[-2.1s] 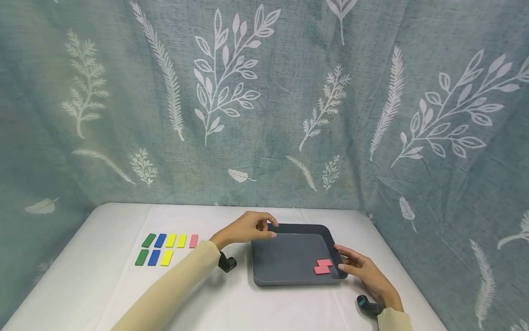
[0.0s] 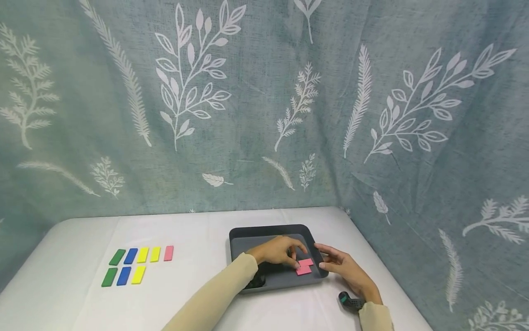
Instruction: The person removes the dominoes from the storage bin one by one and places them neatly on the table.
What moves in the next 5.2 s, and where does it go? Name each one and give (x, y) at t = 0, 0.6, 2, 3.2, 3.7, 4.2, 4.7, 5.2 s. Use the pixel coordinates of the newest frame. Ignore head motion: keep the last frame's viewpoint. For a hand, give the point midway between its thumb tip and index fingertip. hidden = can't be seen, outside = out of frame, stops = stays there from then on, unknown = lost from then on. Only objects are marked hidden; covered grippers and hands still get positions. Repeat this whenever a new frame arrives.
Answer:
pink domino: (303, 270) (303, 271) (308, 267) (298, 260) (297, 260) (296, 260) (291, 250) (280, 240)
pink domino: (306, 262) (306, 262) (300, 259) (295, 250) (287, 248) stops
left hand: (308, 257) (310, 265) (311, 263) (305, 259) (303, 257) (300, 257) (295, 248) (286, 239)

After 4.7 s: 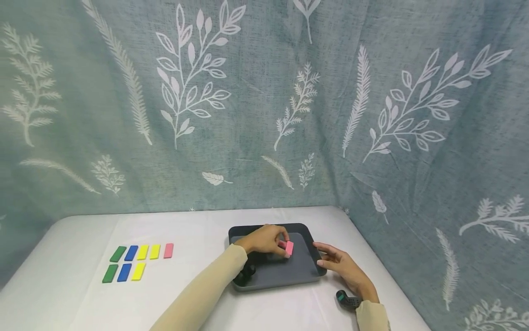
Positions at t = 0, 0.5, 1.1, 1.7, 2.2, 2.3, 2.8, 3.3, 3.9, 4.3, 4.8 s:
pink domino: (289, 248) (279, 239) (263, 232) (242, 236) (226, 240) (222, 240) (204, 245) (184, 252) (167, 264) (156, 267) (151, 270)
left hand: (294, 246) (284, 238) (269, 231) (249, 234) (233, 237) (230, 238) (213, 242) (194, 249) (177, 260) (168, 262) (163, 265)

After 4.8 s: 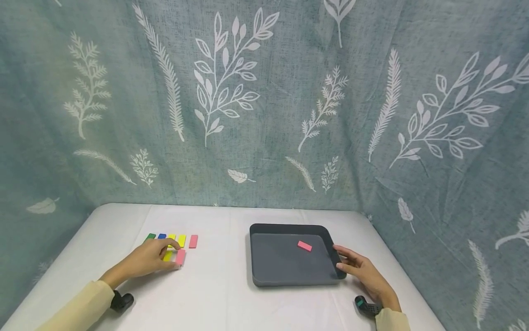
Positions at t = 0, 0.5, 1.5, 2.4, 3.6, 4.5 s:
left hand: (189, 254) (187, 257) (223, 231) (270, 225) (307, 231) (308, 241)

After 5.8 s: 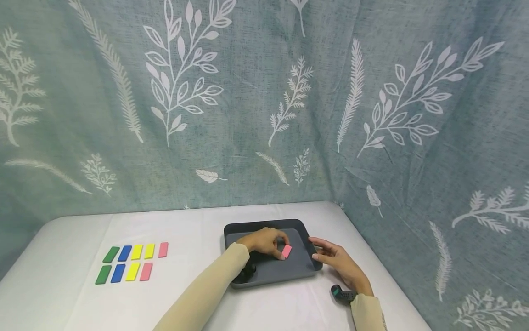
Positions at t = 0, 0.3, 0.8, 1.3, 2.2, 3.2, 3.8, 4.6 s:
pink domino: (286, 251) (285, 249) (283, 242) (276, 236) (259, 226) (219, 230) (193, 241) (177, 252)
left hand: (292, 248) (290, 247) (288, 241) (282, 235) (265, 226) (226, 230) (202, 239) (185, 250)

